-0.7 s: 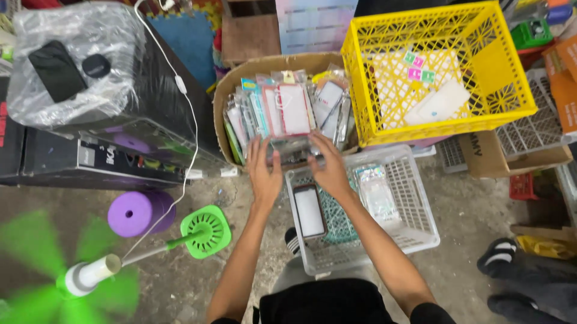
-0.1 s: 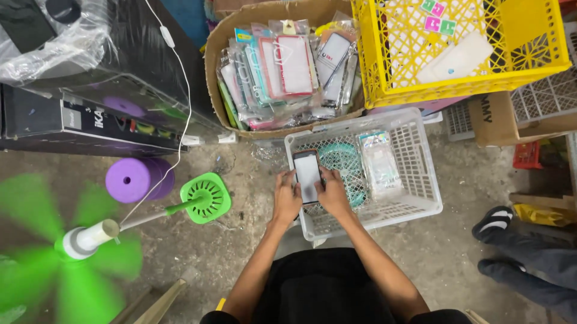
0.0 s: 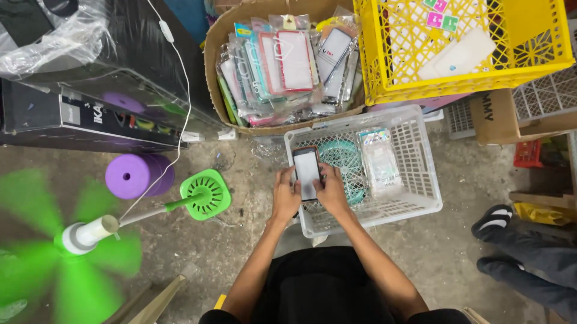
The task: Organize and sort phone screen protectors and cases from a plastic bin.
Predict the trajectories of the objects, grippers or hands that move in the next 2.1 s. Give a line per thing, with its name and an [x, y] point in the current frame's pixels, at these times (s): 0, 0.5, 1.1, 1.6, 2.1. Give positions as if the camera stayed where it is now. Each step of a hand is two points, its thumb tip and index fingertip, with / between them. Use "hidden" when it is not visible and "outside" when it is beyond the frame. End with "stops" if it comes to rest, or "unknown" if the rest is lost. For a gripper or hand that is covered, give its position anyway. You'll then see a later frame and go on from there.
black phone case with white insert: [307, 174] [338, 177] [363, 192] [365, 183] [393, 167]
clear silvery packaging pouch: [380, 161] [380, 161] [380, 161] [399, 151] [368, 132]
left hand: [297, 182]/[294, 165] [335, 175]/[335, 169] [358, 186]/[356, 188] [355, 177]/[356, 177] [376, 159]/[380, 153]
right hand: [315, 181]/[320, 163] [346, 186]/[350, 167] [375, 183]/[380, 151] [400, 169]/[404, 139] [391, 170]/[387, 158]

